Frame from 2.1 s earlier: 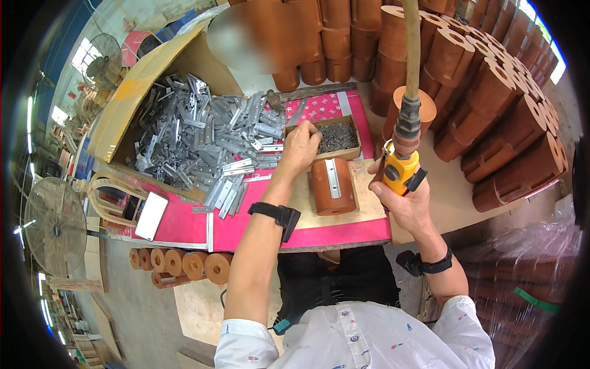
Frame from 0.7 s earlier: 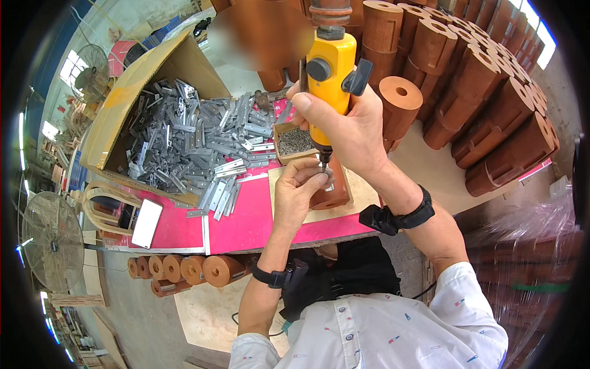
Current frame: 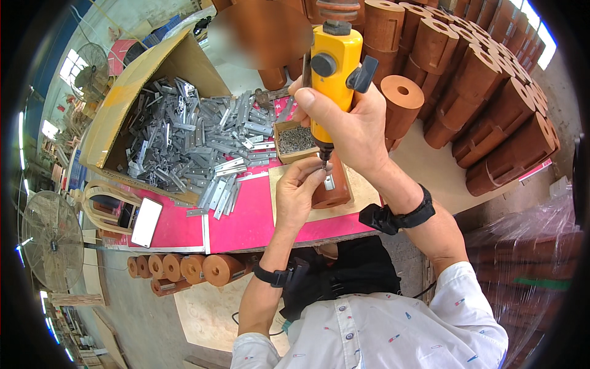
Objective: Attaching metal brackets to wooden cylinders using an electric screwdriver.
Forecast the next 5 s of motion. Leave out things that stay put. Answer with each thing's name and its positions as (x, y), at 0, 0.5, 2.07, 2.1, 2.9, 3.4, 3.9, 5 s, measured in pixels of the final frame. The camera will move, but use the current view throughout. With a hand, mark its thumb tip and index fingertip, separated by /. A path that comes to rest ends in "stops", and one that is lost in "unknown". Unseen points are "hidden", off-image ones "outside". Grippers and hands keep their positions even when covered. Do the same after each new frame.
yellow electric screwdriver: (333, 82) (333, 82) (309, 96) (309, 96) (317, 99) (319, 100) (359, 92) (353, 101)
left hand: (322, 171)/(322, 159) (326, 172)/(322, 157) (318, 166)/(314, 156) (318, 167)/(313, 156) (341, 208)/(307, 148) (341, 207)/(308, 146) (305, 145)/(304, 141) (302, 189)/(302, 184)

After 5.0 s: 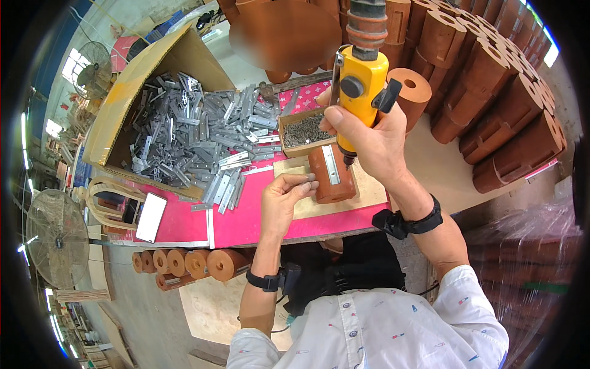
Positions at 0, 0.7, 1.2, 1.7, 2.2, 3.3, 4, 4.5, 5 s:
yellow electric screwdriver: (360, 94) (350, 98) (338, 101) (337, 101) (332, 97) (318, 107) (328, 109) (327, 112) (359, 106)
small screw: (313, 182) (319, 187) (326, 183) (330, 181) hidden hidden hidden hidden hidden
left hand: (307, 183)/(307, 178) (319, 192)/(318, 186) (326, 188)/(319, 167) (330, 186)/(325, 166) (328, 178)/(324, 160) (337, 185)/(325, 161) (352, 201)/(323, 151) (351, 198)/(322, 149) (335, 208)/(319, 149)
right hand: (324, 114)/(334, 92) (311, 123)/(320, 94) (298, 129)/(306, 103) (299, 127)/(308, 102) (299, 123)/(309, 93) (295, 135)/(306, 102) (298, 139)/(318, 90) (299, 142)/(316, 97) (335, 138)/(352, 86)

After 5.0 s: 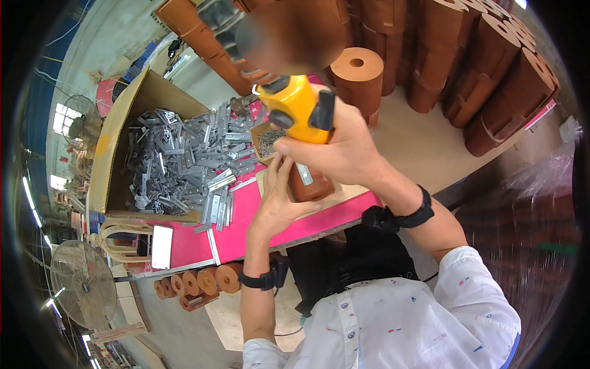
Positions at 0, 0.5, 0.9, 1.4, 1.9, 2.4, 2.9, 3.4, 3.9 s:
yellow electric screwdriver: (295, 109) (344, 115) (334, 117) (342, 118) (343, 122) (354, 118) (344, 118) stops
metal bracket: hidden hidden hidden hidden hidden hidden hidden (270, 163) (287, 151)
left hand: (320, 207)/(292, 152) (319, 199)/(315, 165) (308, 205)/(297, 162) (295, 194)/(275, 154) (233, 176)/(232, 172) (244, 166)/(239, 168) (241, 161)/(236, 164) (272, 147)/(269, 138) (292, 141)/(284, 127)
right hand: (278, 147)/(284, 91) (323, 147)/(329, 100) (312, 147)/(316, 107) (321, 144)/(322, 115) (320, 150)/(323, 115) (328, 144)/(331, 119) (325, 142)/(323, 118) (323, 143)/(322, 119) (317, 148)/(322, 119)

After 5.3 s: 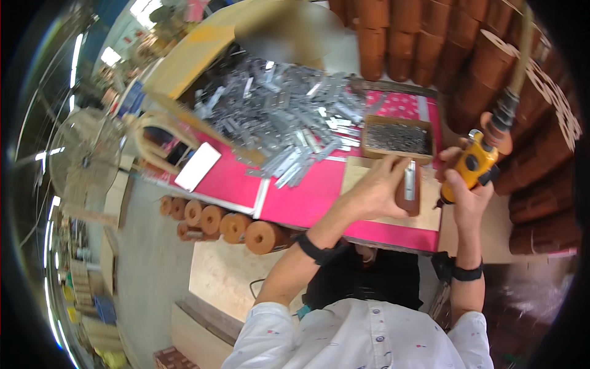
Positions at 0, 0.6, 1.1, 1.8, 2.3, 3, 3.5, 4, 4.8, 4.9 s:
yellow electric screwdriver: (473, 164) (471, 157) (474, 159) (467, 155) (467, 118) (455, 102) (451, 100) (434, 95) stops
small screw: hidden hidden hidden hidden (393, 169) (404, 172) (402, 171) hidden hidden hidden
left hand: (399, 214)/(402, 155) (379, 130)/(379, 127) (388, 134)/(388, 134) (387, 128)/(379, 128) (389, 173)/(394, 166) (402, 178)/(405, 155) (400, 176)/(401, 158) (400, 167)/(401, 154) stops
right hand: (439, 170)/(450, 144) (449, 164)/(459, 134) (452, 167)/(462, 138) (440, 163)/(452, 144) (436, 125)/(447, 108) (425, 108)/(435, 95) (422, 108)/(435, 95) (409, 104)/(428, 82) (408, 108)/(428, 85) (407, 109)/(427, 86)

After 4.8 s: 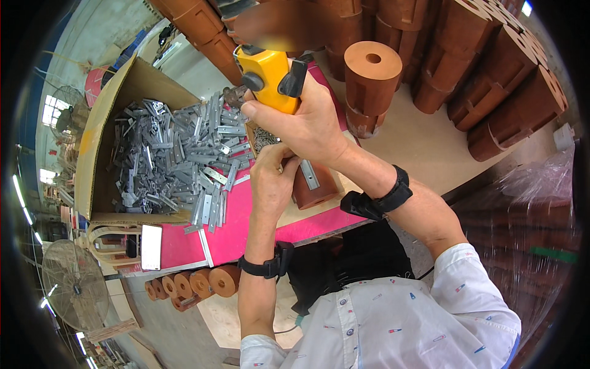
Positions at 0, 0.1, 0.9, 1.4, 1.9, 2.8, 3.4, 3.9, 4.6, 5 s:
yellow electric screwdriver: (269, 81) (270, 82) (276, 85) (293, 86) (285, 90) (325, 85) (329, 89) (320, 85) (280, 101) (277, 104)
small screw: hidden hidden hidden hidden hidden hidden hidden (267, 139) (306, 179) (307, 178)
left hand: (297, 157)/(296, 147) (297, 156)/(295, 148) (326, 205)/(290, 144) (329, 205)/(286, 148) (326, 203)/(283, 148) (285, 154)/(270, 131) (279, 132)/(278, 130) (267, 142)/(264, 136) (304, 184)/(295, 167) (307, 185)/(299, 168)
right hand: (242, 115)/(258, 71) (242, 115)/(259, 71) (249, 119)/(264, 71) (259, 124)/(272, 73) (259, 125)/(268, 88) (288, 116)/(292, 82) (294, 122)/(301, 85) (286, 115)/(288, 89) (249, 135)/(249, 104) (241, 146)/(248, 110)

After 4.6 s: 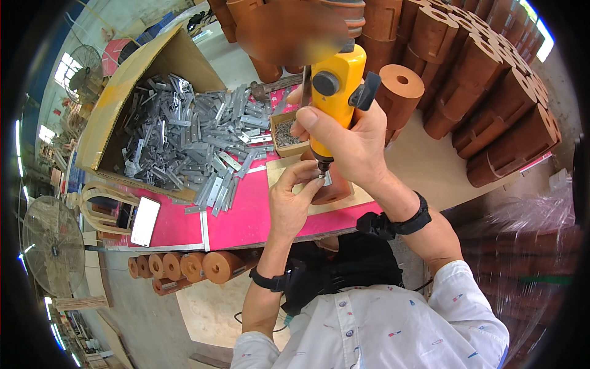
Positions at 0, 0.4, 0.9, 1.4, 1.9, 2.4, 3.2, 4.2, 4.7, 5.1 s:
yellow electric screwdriver: (335, 92) (333, 94) (313, 96) (308, 100) (310, 104) (348, 103) (331, 104) (332, 113) (335, 95) (388, 117)
left hand: (320, 181)/(315, 163) (322, 182)/(317, 165) (319, 175)/(316, 165) (319, 176)/(317, 167) (336, 205)/(317, 151) (345, 202)/(319, 142) (343, 203)/(309, 147) (341, 202)/(312, 148) (326, 204)/(304, 151) (339, 199)/(338, 152)
right hand: (303, 114)/(305, 89) (295, 120)/(304, 93) (285, 125)/(299, 90) (283, 132)/(297, 89) (282, 136)/(298, 88) (315, 125)/(320, 105) (295, 135)/(300, 108) (296, 144)/(305, 108) (312, 123)/(328, 82) (367, 143)/(381, 103)

